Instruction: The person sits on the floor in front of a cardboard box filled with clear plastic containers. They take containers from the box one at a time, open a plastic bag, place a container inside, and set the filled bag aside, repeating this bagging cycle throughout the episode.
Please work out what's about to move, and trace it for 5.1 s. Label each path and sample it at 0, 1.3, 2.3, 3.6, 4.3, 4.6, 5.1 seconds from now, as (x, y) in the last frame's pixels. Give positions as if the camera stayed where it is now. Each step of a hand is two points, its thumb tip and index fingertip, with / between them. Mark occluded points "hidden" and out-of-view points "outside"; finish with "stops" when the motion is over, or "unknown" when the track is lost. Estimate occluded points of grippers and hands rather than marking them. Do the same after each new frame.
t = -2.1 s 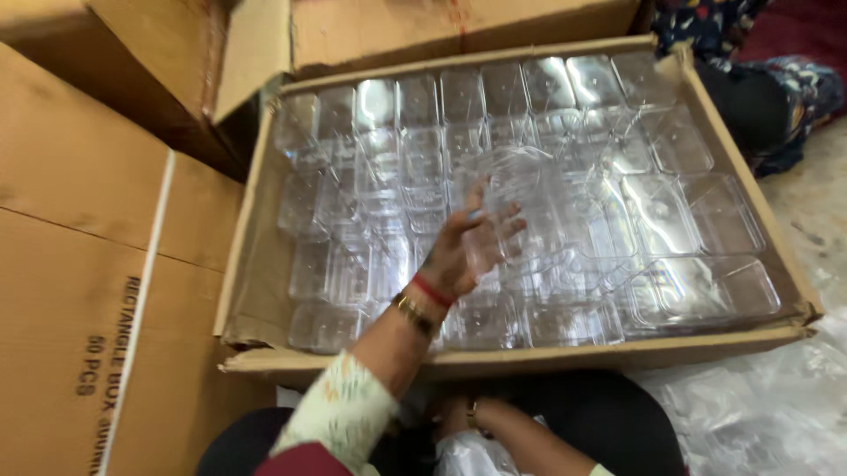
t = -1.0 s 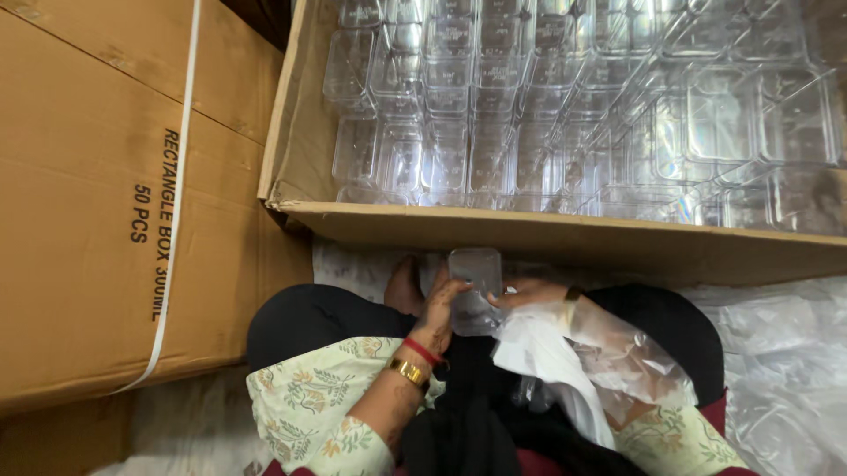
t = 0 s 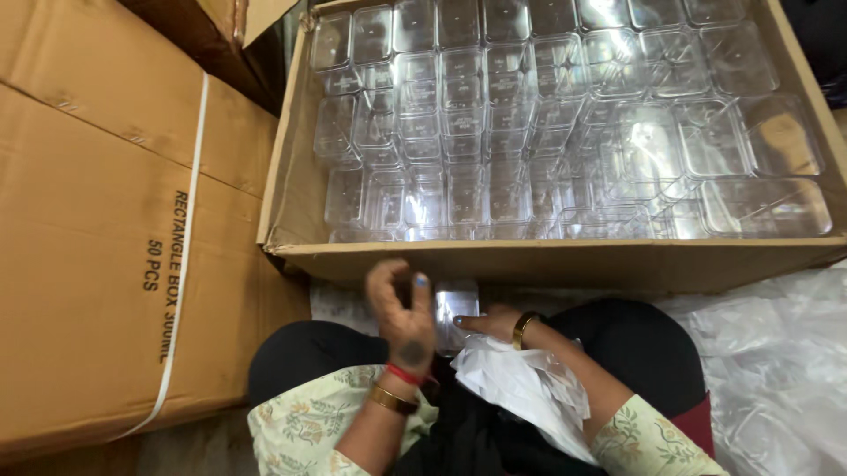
clear rectangular plastic container: (454, 315) (448, 334) (449, 342) (451, 318) hidden hidden hidden
clear rectangular plastic container: hidden (391, 203) (391, 199) (412, 348) (436, 322) (438, 317) (433, 321)
thin translucent plastic bag: (527, 386) (520, 389) (535, 390) (538, 385) (548, 391) (546, 387) (537, 386)
left hand: (420, 278)/(403, 265) (356, 173)/(356, 179) (384, 186)/(398, 193) (393, 341)/(406, 294) (425, 306)/(438, 296) (410, 284)/(411, 273) (333, 191)/(340, 155)
right hand: (460, 321)/(485, 335) (458, 319)/(463, 316) (458, 328)/(466, 325) (476, 333)/(486, 311) (470, 342)/(470, 335) (470, 336)/(470, 331) (476, 343)/(478, 326)

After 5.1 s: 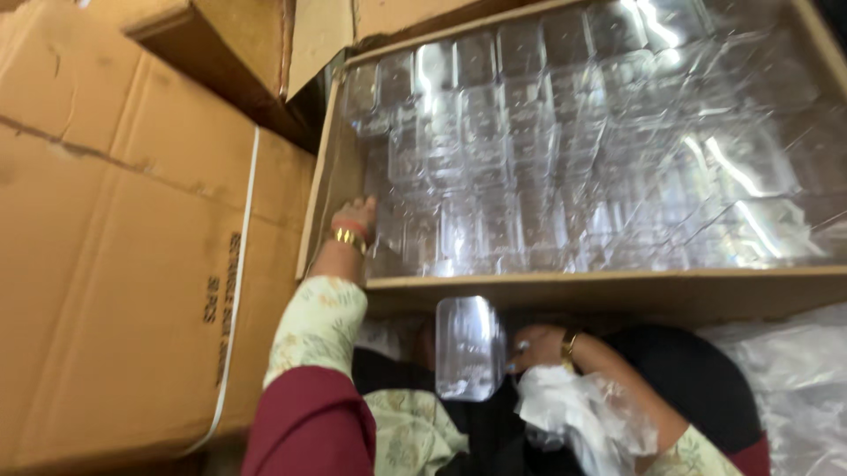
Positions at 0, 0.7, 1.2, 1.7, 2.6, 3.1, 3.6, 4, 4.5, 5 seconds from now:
clear rectangular plastic container: (468, 348) (458, 380) (454, 398) (457, 400) (457, 400) (455, 400) (466, 363) (479, 358) hidden hidden
clear rectangular plastic container: (458, 233) (458, 233) (461, 231) (456, 226) (459, 228) (453, 219) (398, 293) (426, 360) (449, 351) (448, 354)
thin translucent plastic bag: (580, 418) (560, 424) (555, 429) (561, 429) (559, 428) (558, 425) (582, 424) (587, 450) outside outside
left hand: (368, 224)/(374, 190) (453, 197)/(431, 191) (454, 212)/(454, 216) (447, 215)/(448, 215) (450, 218)/(457, 223) (452, 214)/(449, 211) (358, 308)/(393, 238) (402, 354)/(427, 314) (439, 346)/(455, 301) (439, 351)/(442, 300)
right hand: (513, 370)/(515, 352) (506, 379)/(502, 364) (502, 380)/(495, 364) (504, 379)/(497, 361) (501, 381)/(496, 359) (502, 379)/(497, 361) (514, 355)/(519, 336) (516, 409)/(500, 326) (488, 427)/(503, 323) (487, 425)/(504, 329)

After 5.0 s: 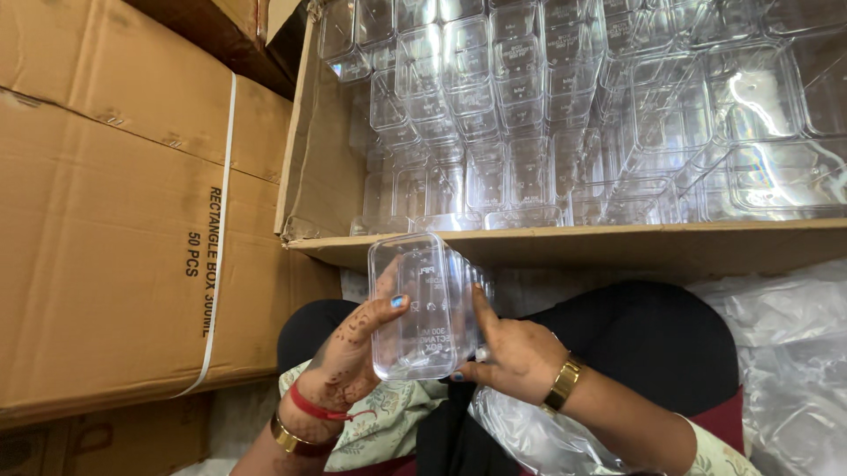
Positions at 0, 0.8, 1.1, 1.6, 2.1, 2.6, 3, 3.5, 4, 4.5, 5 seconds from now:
clear rectangular plastic container: (418, 307) (409, 304) (409, 304) (409, 304) (409, 304) (409, 304) (409, 304) (441, 288) (438, 290) (485, 268) (478, 299)
thin translucent plastic bag: (529, 434) (538, 436) (527, 415) (509, 474) (478, 468) (481, 475) outside (454, 310) (440, 356) (487, 283) (484, 312)
left hand: (404, 304)/(416, 253) (360, 328)/(327, 264) outside/(508, 457) (493, 465)/(493, 456) (452, 432)/(458, 431) (397, 434)/(419, 447) (343, 433)/(373, 428) (400, 253)/(390, 223) (386, 278)/(383, 233) (400, 255)/(411, 223) (418, 279)/(429, 263)
right hand: (462, 374)/(485, 282) (491, 377)/(496, 290) (535, 383)/(550, 331) (525, 439)/(521, 422) (503, 436)/(503, 423) (544, 475)/outside (555, 429)/(560, 453) (458, 252)/(434, 205) (507, 285)/(481, 266) (547, 252)/(530, 233) (553, 294)/(545, 270)

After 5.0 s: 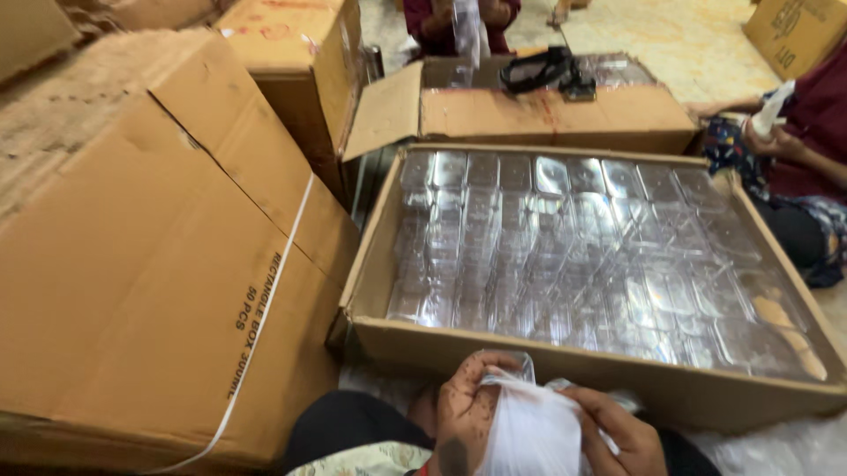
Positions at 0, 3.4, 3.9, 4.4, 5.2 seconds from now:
thin translucent plastic bag: hidden outside (706, 475) (700, 474) outside
right hand: (583, 423)/(572, 400) outside outside outside outside

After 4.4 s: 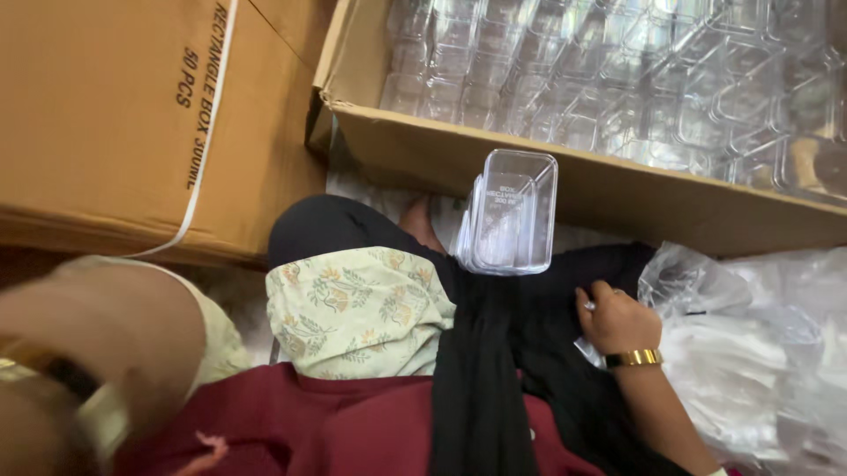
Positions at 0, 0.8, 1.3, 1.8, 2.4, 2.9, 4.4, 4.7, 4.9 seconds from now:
clear rectangular plastic container: (513, 212) (513, 212) (513, 212) (513, 212) (513, 212) (513, 212) (507, 230) (493, 236) (496, 235)
thin translucent plastic bag: (678, 284) (622, 333) (579, 339) (584, 344) (570, 351) (564, 358) (510, 272) (513, 269) (515, 284)
right hand: (579, 291)/(599, 302) (659, 412)/(658, 341) (611, 345)/(605, 341) (593, 357)/(598, 347) (611, 346)/(595, 344) (601, 350)/(592, 345) (557, 250)/(552, 207) (525, 226)/(523, 210) (530, 243)/(527, 221)

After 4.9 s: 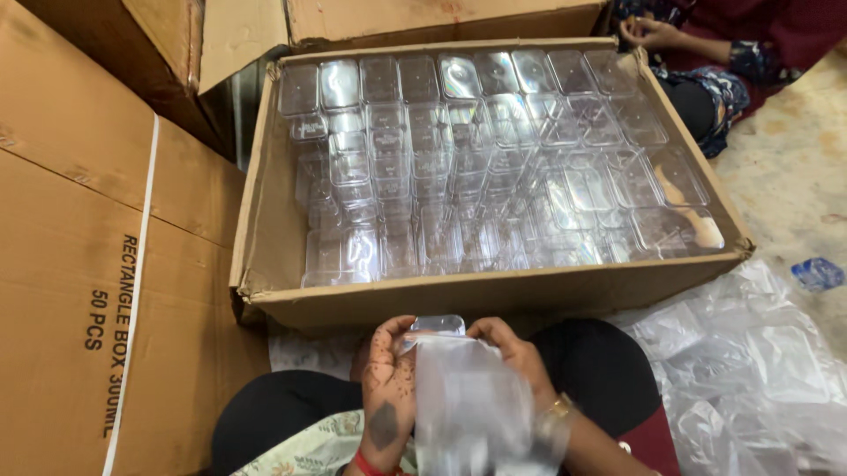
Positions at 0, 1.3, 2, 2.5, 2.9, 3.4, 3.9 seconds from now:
clear rectangular plastic container: hidden (440, 367) (440, 367) (440, 367) (440, 367) (440, 367) (446, 351)
thin translucent plastic bag: hidden (597, 405) (532, 458) (507, 472) outside outside (489, 345)
left hand: (410, 348)/(413, 329) outside/(553, 411) (524, 431)/(514, 395) (488, 422)/(487, 421) (476, 441)/(476, 419) (418, 399)/(440, 419) (423, 313)/(418, 305)
right hand: (479, 355)/(470, 334) (633, 413)/(628, 377) (582, 430)/(558, 408) (541, 437)/(533, 423) (553, 423)/(537, 445) (559, 448)/(555, 474) (505, 305)/(497, 297)

